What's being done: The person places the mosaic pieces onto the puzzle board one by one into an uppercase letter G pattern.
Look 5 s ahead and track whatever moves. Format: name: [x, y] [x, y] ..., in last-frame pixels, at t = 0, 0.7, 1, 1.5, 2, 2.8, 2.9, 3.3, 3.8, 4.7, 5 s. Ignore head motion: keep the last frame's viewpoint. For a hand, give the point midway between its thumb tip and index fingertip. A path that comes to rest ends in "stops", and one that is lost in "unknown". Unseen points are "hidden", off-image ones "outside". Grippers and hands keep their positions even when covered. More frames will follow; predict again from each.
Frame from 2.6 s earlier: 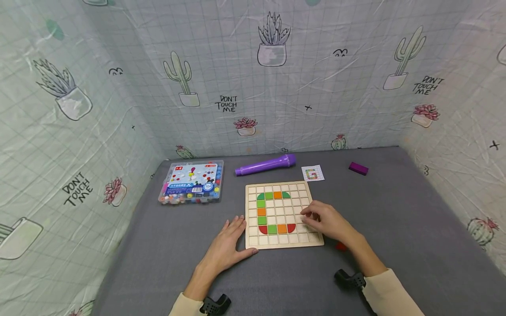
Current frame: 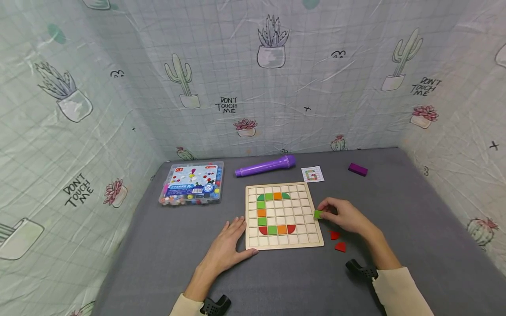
green square mosaic piece: [319, 214] [294, 216] [290, 219] stops
red quarter-circle mosaic piece: [334, 235] [334, 235] [334, 235] [334, 235] [334, 235] [334, 235] [334, 235] [334, 235] [335, 234] [329, 219] [324, 217]
right hand: [319, 215] [294, 216] [289, 218] [288, 219] [298, 215] [325, 225] [327, 228] [331, 233] [334, 236] [328, 222] [323, 218]

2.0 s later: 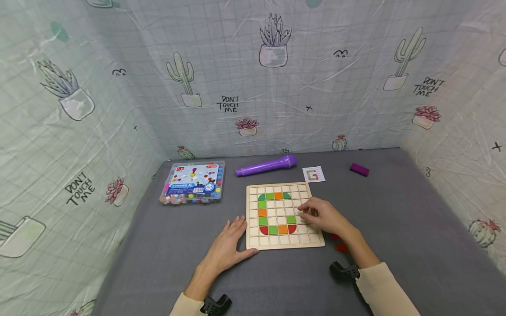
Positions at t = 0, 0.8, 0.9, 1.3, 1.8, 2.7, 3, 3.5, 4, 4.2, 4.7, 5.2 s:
red quarter-circle mosaic piece: [335, 236] [335, 236] [335, 236] [335, 236] [336, 234] [330, 219] [325, 217] [320, 211] [310, 208] [303, 211] [302, 208] [294, 208]
right hand: [299, 215] [326, 225] [328, 228] [332, 233] [335, 236] [329, 222] [324, 218] [316, 213] [307, 209] [303, 210] [299, 209] [293, 207]

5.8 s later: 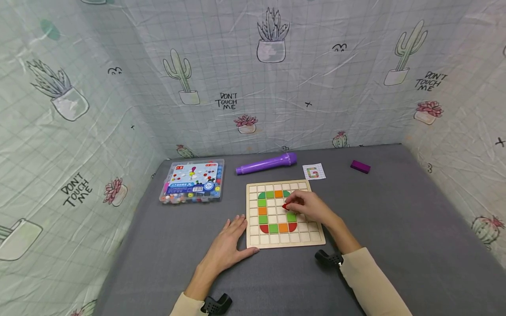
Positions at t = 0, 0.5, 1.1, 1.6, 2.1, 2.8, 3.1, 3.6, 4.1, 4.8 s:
red quarter-circle mosaic piece: [342, 246] [342, 246] [342, 246] [342, 246] [342, 246] [342, 246] [342, 246] [342, 245] [341, 237] [312, 214]
right hand: [285, 206] [278, 209] [277, 210] [287, 205] [307, 210] [327, 230] [333, 241] [338, 247] [338, 240] [311, 215]

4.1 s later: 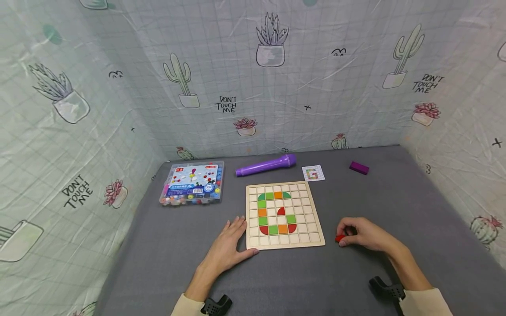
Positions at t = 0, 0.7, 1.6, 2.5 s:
red quarter-circle mosaic piece: [340, 238] [312, 215] [290, 208] hidden
right hand: [338, 241] [311, 216] [289, 208] unknown

